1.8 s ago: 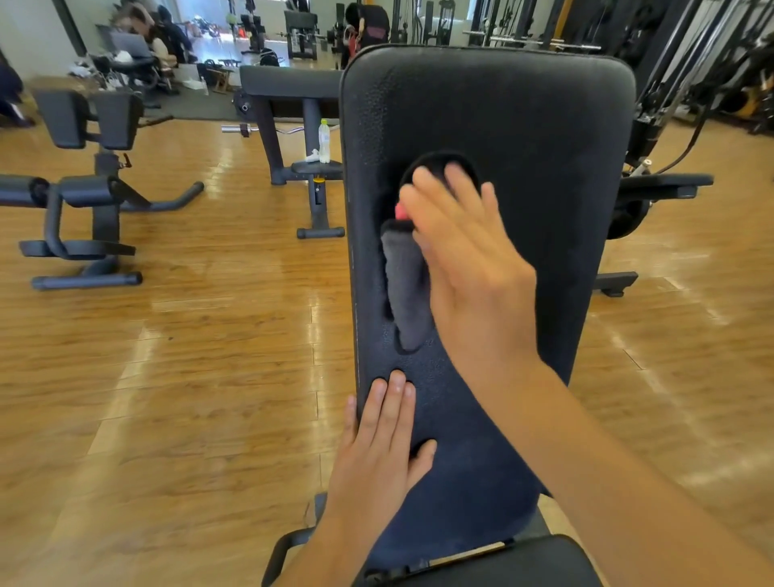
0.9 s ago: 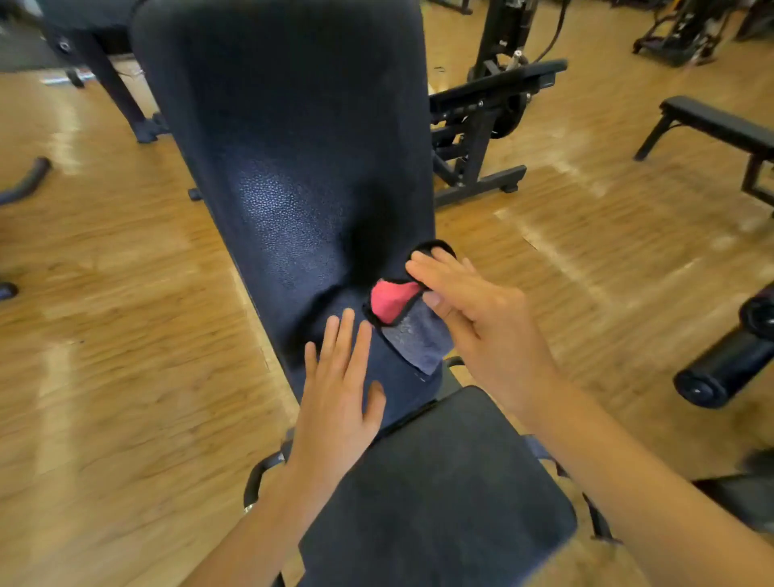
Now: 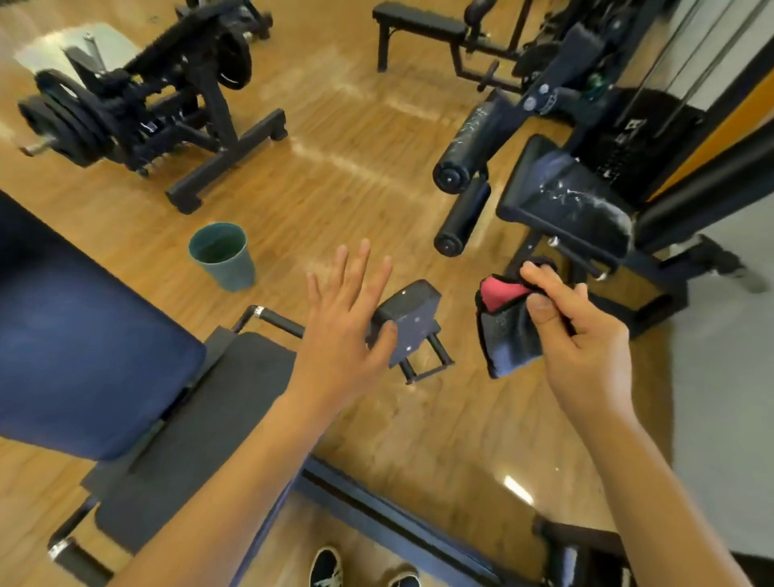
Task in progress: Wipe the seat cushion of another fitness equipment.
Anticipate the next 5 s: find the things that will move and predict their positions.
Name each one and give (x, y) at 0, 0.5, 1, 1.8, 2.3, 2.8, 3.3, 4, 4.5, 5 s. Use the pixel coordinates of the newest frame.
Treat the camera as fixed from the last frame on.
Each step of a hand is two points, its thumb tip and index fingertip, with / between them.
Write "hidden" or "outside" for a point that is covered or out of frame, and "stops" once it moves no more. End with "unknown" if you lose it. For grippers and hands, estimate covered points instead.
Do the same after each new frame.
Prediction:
gray and pink cleaning cloth: (510, 321) (625, 271) (644, 252) (726, 207) (694, 149) (667, 111) (650, 110) (590, 139) (568, 159) (566, 160)
left hand: (392, 315)/(389, 252) (493, 255)/(506, 190) (558, 233)/(578, 181) (657, 162)/(682, 114) (632, 120)/(642, 86) (614, 100)/(619, 75) (601, 113)/(604, 97) (554, 147)/(559, 137) (555, 150)/(555, 143) (555, 151)/(555, 146)
right hand: (544, 303)/(541, 266) (668, 249)/(666, 212) (675, 238)/(663, 217) (742, 205)/(749, 178) (716, 136)/(706, 132) (679, 113)/(679, 102) (659, 109)/(656, 105) (599, 136)/(596, 134) (561, 161)/(564, 156) (561, 163)/(566, 157)

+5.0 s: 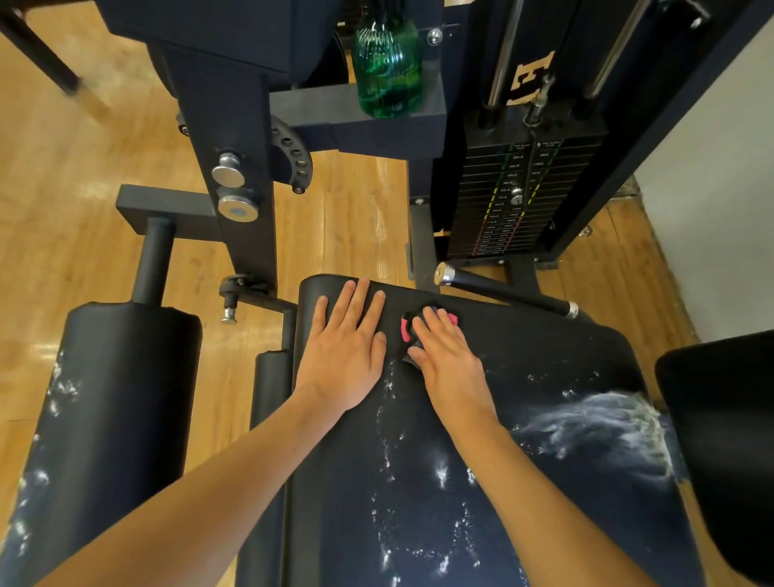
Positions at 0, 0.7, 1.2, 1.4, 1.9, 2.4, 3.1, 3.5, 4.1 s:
gray and pink cleaning cloth: (423, 332) (430, 301) (418, 359) (446, 292) (411, 377) (410, 385) (406, 392) (433, 431) (399, 473)
right hand: (414, 350)/(417, 317) (433, 318)/(432, 292) (426, 376)/(420, 347) (453, 312)/(454, 289) (416, 394)/(406, 366) (389, 409)/(383, 384) (396, 412)/(390, 390) (459, 420)/(443, 417) (387, 501)/(380, 467)

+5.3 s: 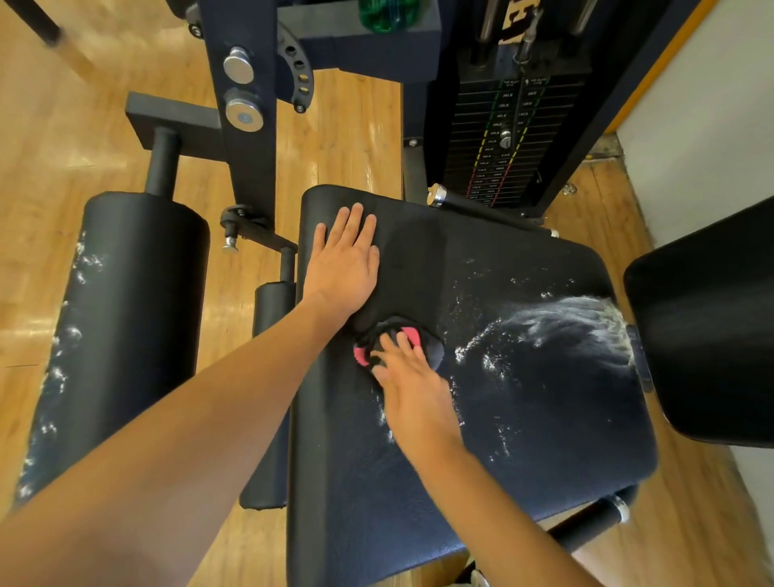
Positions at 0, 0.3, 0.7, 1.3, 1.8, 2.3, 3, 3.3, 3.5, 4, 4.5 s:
gray and pink cleaning cloth: (398, 346) (393, 436) (432, 309) (421, 410) (400, 450) (425, 434) (429, 470) (450, 401) (444, 347) (424, 455) (427, 462)
left hand: (372, 243)/(366, 212) (373, 247)/(366, 215) (373, 261)/(366, 228) (372, 261)/(366, 229) (373, 262)/(366, 230) (350, 392)/(342, 345) (340, 431)/(327, 383) stops
right hand: (386, 354)/(377, 339) (381, 469)/(364, 452) (433, 320)/(424, 319) (400, 391)/(388, 401) (384, 487)/(374, 465) (448, 450)/(429, 442) (422, 516)/(405, 505) (483, 391)/(466, 369) (454, 361)/(445, 338) (428, 494)/(412, 478) (412, 527)/(398, 501)

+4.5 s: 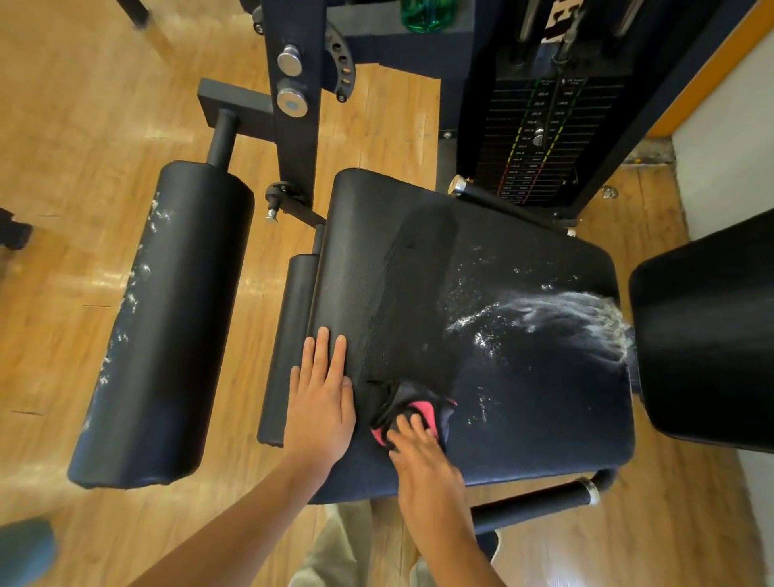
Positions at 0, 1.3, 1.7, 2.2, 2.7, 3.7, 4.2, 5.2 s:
gray and pink cleaning cloth: (410, 413) (423, 390) (426, 366) (538, 271) (521, 263) (531, 217) (474, 287) (466, 278)
left hand: (341, 377)/(335, 337) (423, 275)/(429, 246) (425, 265)/(432, 235) stops
right hand: (389, 460)/(381, 440) (409, 433)/(405, 400) (425, 395)/(424, 367) (549, 266)/(546, 250) (500, 272)/(521, 250) (535, 228)/(536, 213) (479, 311)/(467, 278) (446, 299)/(457, 271)

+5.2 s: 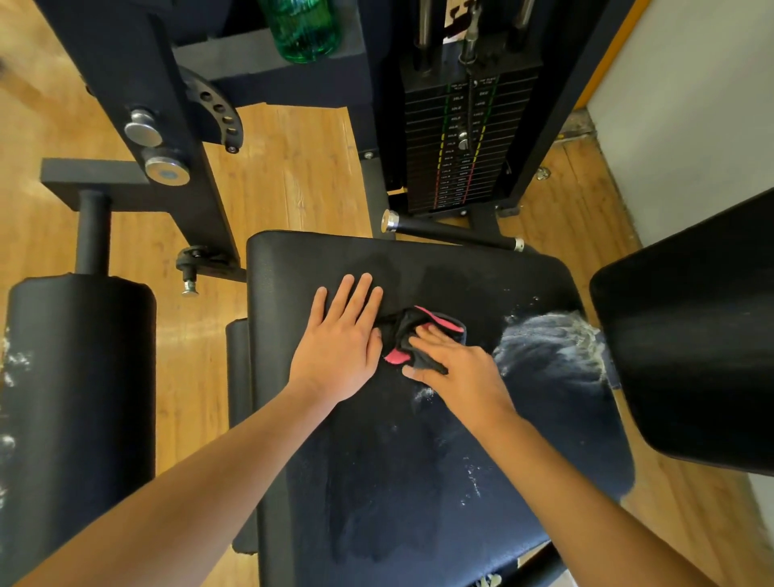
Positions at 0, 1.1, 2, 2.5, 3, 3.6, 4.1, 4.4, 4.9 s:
gray and pink cleaning cloth: (422, 338) (448, 277) (430, 301) (439, 346) (439, 353) (440, 369) (474, 267) (451, 332) (447, 351)
right hand: (406, 369)/(410, 330) (462, 274)/(461, 245) (410, 315)/(403, 279) (429, 362)/(421, 326) (416, 383)/(413, 343) (412, 396)/(410, 363) (460, 268)/(451, 256) (426, 354)/(424, 327) (425, 361)/(411, 347)

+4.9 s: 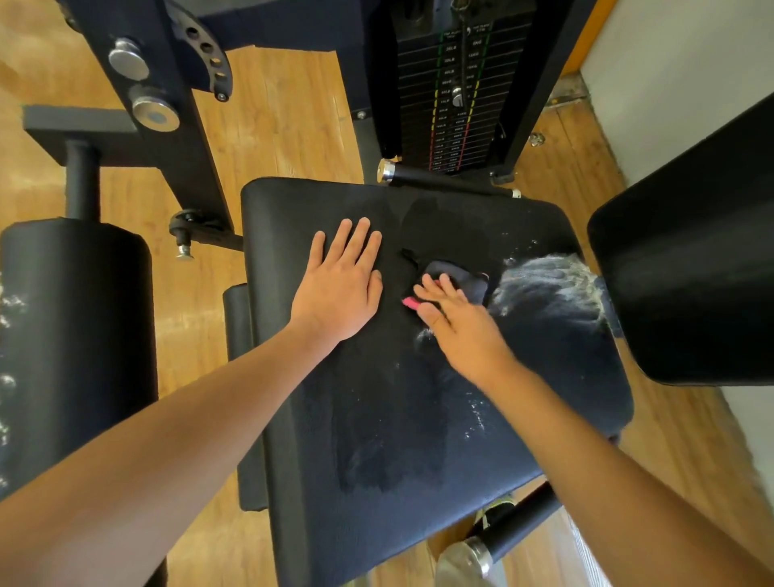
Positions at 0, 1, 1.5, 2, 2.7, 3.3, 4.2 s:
gray and pink cleaning cloth: (447, 288) (452, 339) (490, 277) (453, 396) (484, 395) (486, 407) (462, 442)
left hand: (375, 269)/(372, 230) (382, 286)/(372, 246) stops
right hand: (425, 297)/(411, 288) (423, 360)/(422, 332) (499, 266)/(481, 261) (433, 427)/(424, 411) (473, 434)/(452, 387) (463, 414)/(447, 396) (435, 463)/(420, 429)

